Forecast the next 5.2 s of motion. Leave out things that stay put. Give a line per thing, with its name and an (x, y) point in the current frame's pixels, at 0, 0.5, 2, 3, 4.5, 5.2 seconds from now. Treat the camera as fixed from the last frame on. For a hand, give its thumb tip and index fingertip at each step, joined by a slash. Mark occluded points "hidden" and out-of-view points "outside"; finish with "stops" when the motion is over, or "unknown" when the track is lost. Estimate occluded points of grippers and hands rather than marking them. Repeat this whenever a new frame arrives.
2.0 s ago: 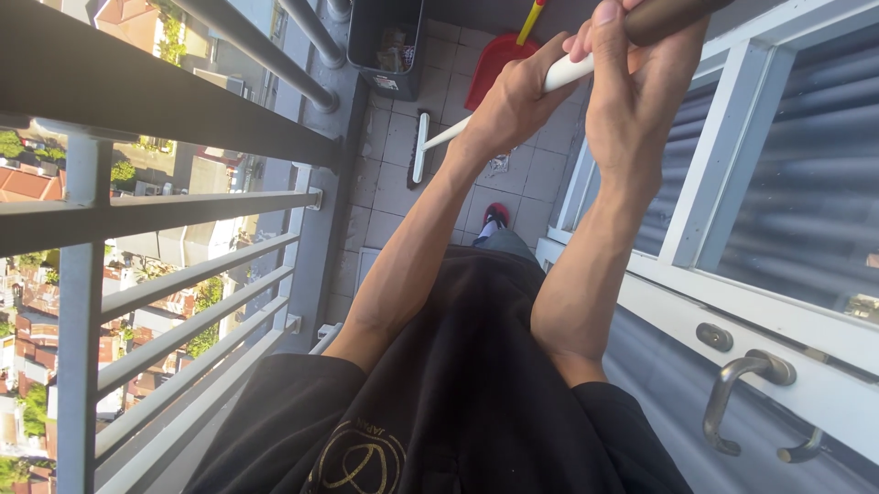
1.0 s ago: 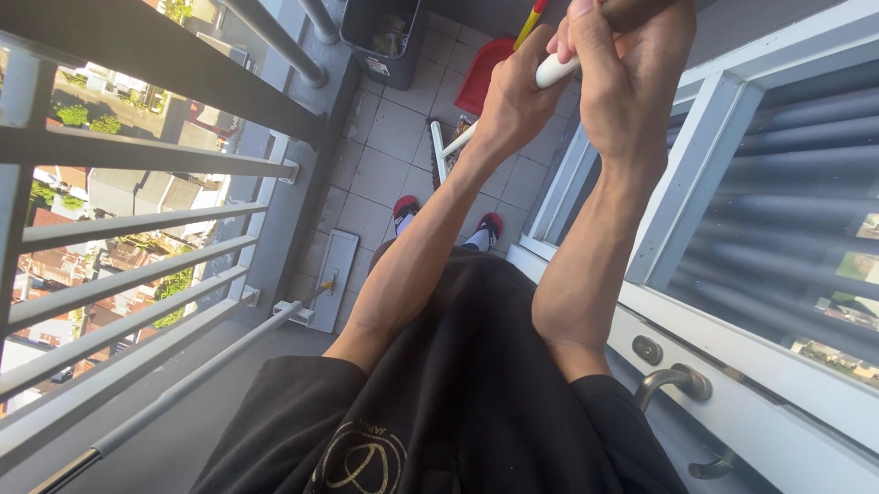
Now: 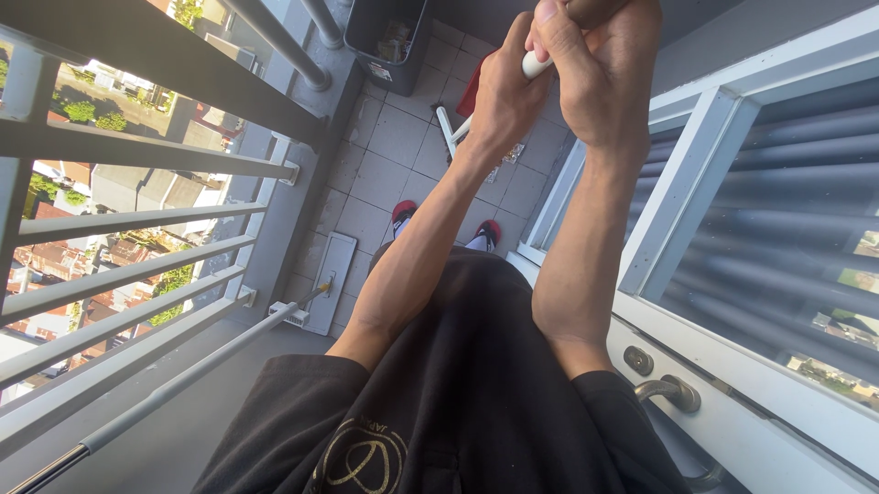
white-handled broom: (464, 128) (446, 118) (415, 136) (478, 89) (453, 159) (481, 159)
left hand: (560, 52)/(545, 40) (539, 46)/(531, 23) (520, 58)/(510, 44) (560, 35)/(549, 12) (608, 24)/(611, 15) (634, 60)/(628, 49)
right hand: (549, 9)/(545, 43) (515, 3)/(517, 44) outside/(501, 33) outside/(540, 20) (523, 68)/(575, 21) (522, 109)/(545, 86)

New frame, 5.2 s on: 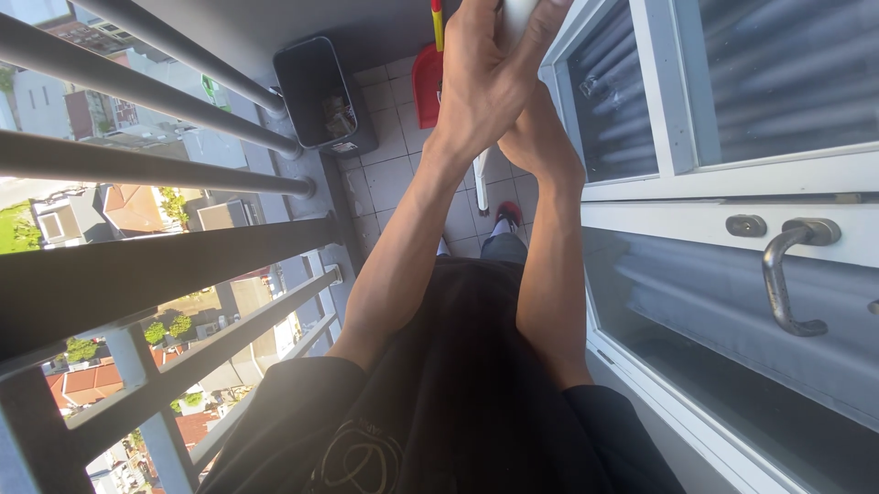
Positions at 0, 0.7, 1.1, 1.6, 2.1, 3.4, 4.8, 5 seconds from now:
white-handled broom: (482, 167) (543, 128) (571, 97) (577, 80) (559, 85) (540, 120) (575, 86) (553, 84)
left hand: (558, 5)/outside outside outside outside outside outside outside outside
right hand: (484, 100)/(488, 67) (530, 61)/(531, 23) (539, 41)/outside (528, 28)/outside (520, 32)/outside (527, 54)/(509, 31) (545, 39)/(525, 3) (524, 29)/(508, 1)

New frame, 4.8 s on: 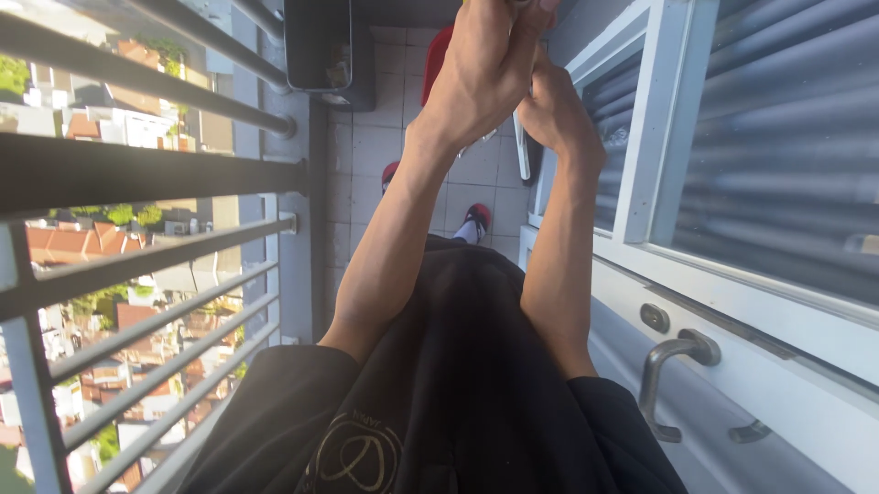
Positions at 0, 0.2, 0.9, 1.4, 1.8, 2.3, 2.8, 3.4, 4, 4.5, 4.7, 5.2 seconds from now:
white-handled broom: (521, 140) (501, 131) (426, 112) (416, 135) (426, 178) (441, 188) (436, 127) (395, 92) (377, 6) outside outside (372, 5)
pile of foil snack wrappers: (486, 137) (486, 137) (486, 137) (486, 137) (486, 137) (486, 137) (486, 137) (486, 137) (372, 6) (367, 0) hidden hidden
left hand: (543, 7)/outside outside outside outside (488, 68)/(481, 72) (503, 60)/(485, 84) outside/(500, 10) outside outside outside outside outside
right hand: (518, 79)/(510, 35) (497, 62)/(492, 27) (448, 66)/(451, 24) (450, 90)/(454, 61) (452, 130)/(459, 104) (444, 126)/(468, 102) (448, 72)/(471, 77) (446, 30)/(468, 28) outside/(435, 7) outside outside outside

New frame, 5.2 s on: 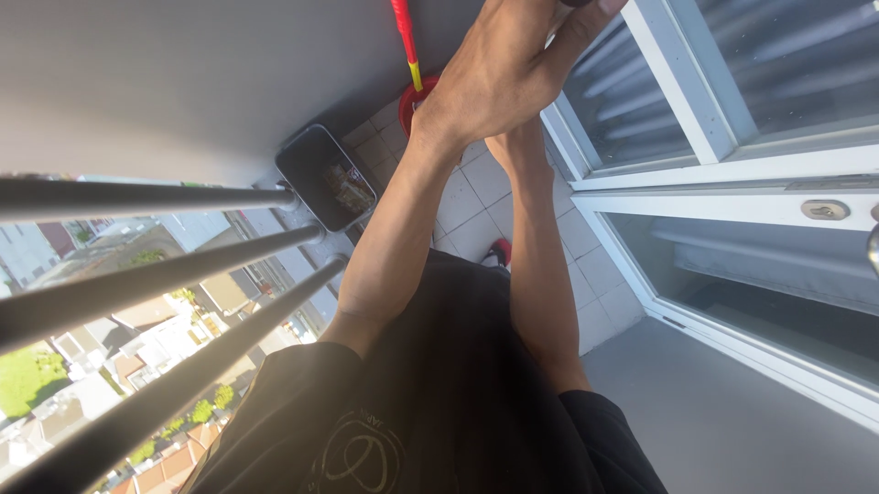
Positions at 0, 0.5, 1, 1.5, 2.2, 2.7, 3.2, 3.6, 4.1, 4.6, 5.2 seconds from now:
white-handled broom: (474, 151) (491, 169) (509, 187) (506, 181) (474, 171) (458, 173) (455, 181) (460, 189) (466, 199) (473, 209) (515, 204)
pile of foil snack wrappers: hidden hidden hidden (478, 175) (457, 167) hidden hidden hidden (473, 179) stops
left hand: (606, 8)/(599, 7) (636, 36)/(619, 48) (617, 50)/(596, 74) (580, 45)/(564, 66) (535, 35)/(522, 74) (541, 40)/(525, 73) (545, 46)/(533, 76) (545, 50)/(537, 80) (584, 66)/(575, 84) (595, 87)/(570, 120) (586, 85)/(580, 110)
right hand: (480, 96)/(499, 75) (494, 117)/(517, 78) (500, 136)/(509, 120) (494, 138)/(505, 144) (458, 124)/(466, 112) (453, 116)/(474, 79) (455, 112)/(473, 82) (454, 113)/(474, 83) (467, 130)/(483, 103) (478, 140)/(492, 116) (506, 149)/(515, 156)

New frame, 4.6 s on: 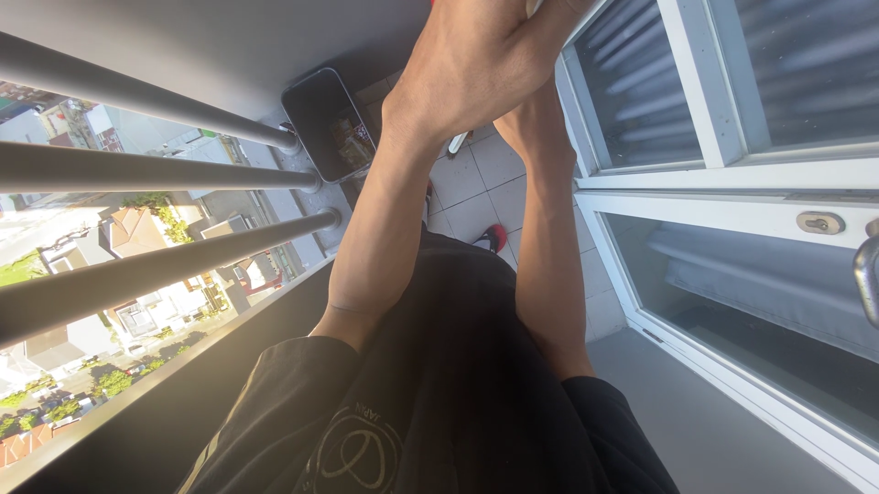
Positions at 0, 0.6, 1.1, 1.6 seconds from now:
white-handled broom: (457, 141) (502, 145) (500, 135) (475, 108)
left hand: outside/(560, 15) outside/(579, 30) outside/(556, 17) outside
right hand: (480, 84)/(499, 61) (506, 93)/(514, 104) (494, 77)/(509, 68) (481, 63)/(489, 81)

